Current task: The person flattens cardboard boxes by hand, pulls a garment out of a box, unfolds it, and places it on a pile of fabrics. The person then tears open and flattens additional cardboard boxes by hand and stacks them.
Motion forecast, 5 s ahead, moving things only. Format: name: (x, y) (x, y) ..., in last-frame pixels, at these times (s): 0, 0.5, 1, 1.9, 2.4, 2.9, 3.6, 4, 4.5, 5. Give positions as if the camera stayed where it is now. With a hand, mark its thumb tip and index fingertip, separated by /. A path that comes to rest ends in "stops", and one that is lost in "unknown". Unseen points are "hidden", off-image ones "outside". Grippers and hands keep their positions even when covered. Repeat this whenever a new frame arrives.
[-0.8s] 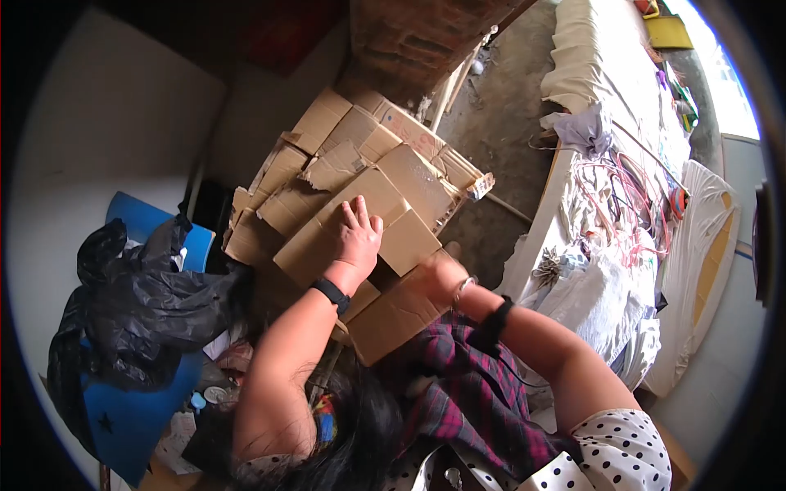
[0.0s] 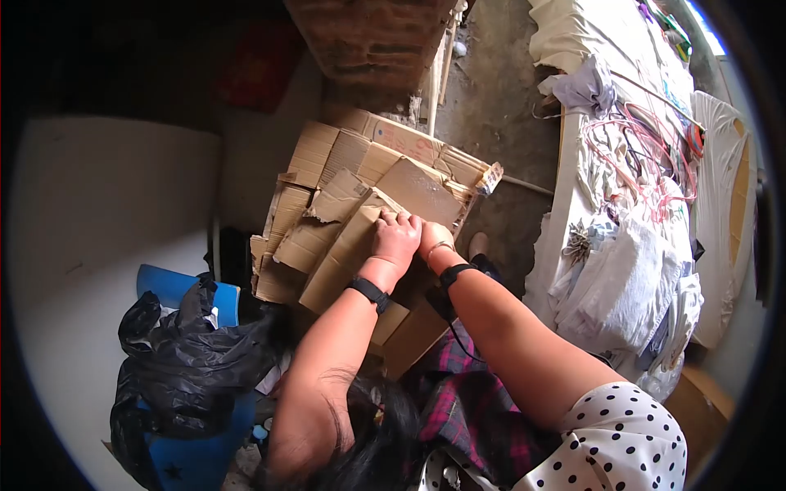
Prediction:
brown cardboard box with green label: (378, 276) (376, 288) (376, 286) (361, 316) (354, 318) (350, 302) (359, 311) (365, 285) (333, 330) (333, 320)
left hand: (404, 224)/(404, 216) (369, 272)/(338, 240) (351, 310)/(324, 281) (366, 317)/(342, 318) (352, 308)/(338, 314) (359, 311)/(355, 309) (348, 314)/(343, 314) (358, 270)/(346, 263) (323, 364)/(312, 369) (317, 352)/(298, 343)
right hand: (416, 224)/(412, 218) (419, 229)/(419, 230) (419, 229)/(415, 205) (351, 299)/(317, 292) (323, 304)/(314, 293) (330, 306)/(328, 297) (307, 270)/(307, 258) (296, 280)/(299, 275) (302, 259)/(299, 260) (350, 321)/(341, 318)

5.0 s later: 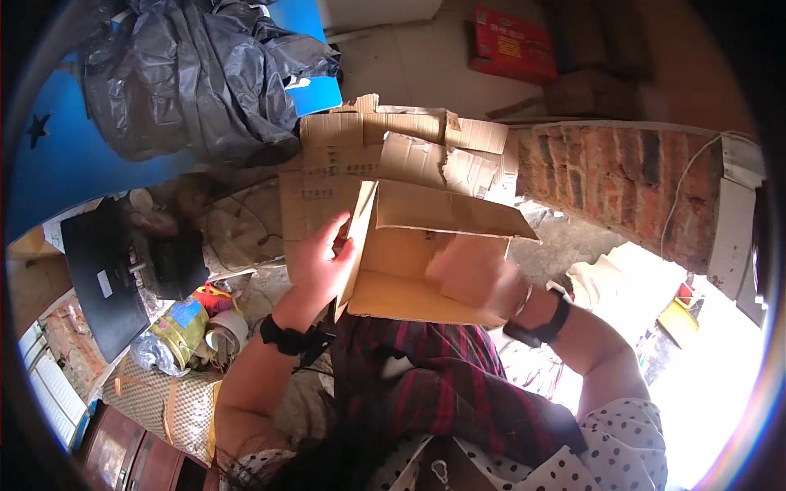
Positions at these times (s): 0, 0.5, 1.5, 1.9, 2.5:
brown cardboard box with green label: (424, 252) (421, 255) (450, 296) (403, 214) (405, 197)
left hand: (351, 240)/(347, 213) (356, 236)/(364, 204) (388, 363)/(412, 343) (355, 300)/(369, 289) (323, 205)/(307, 199)
right hand: (446, 273)/(439, 262) (450, 288)/(448, 286) (539, 311)/(526, 290) (470, 288)/(467, 264) (496, 234)/(510, 231)

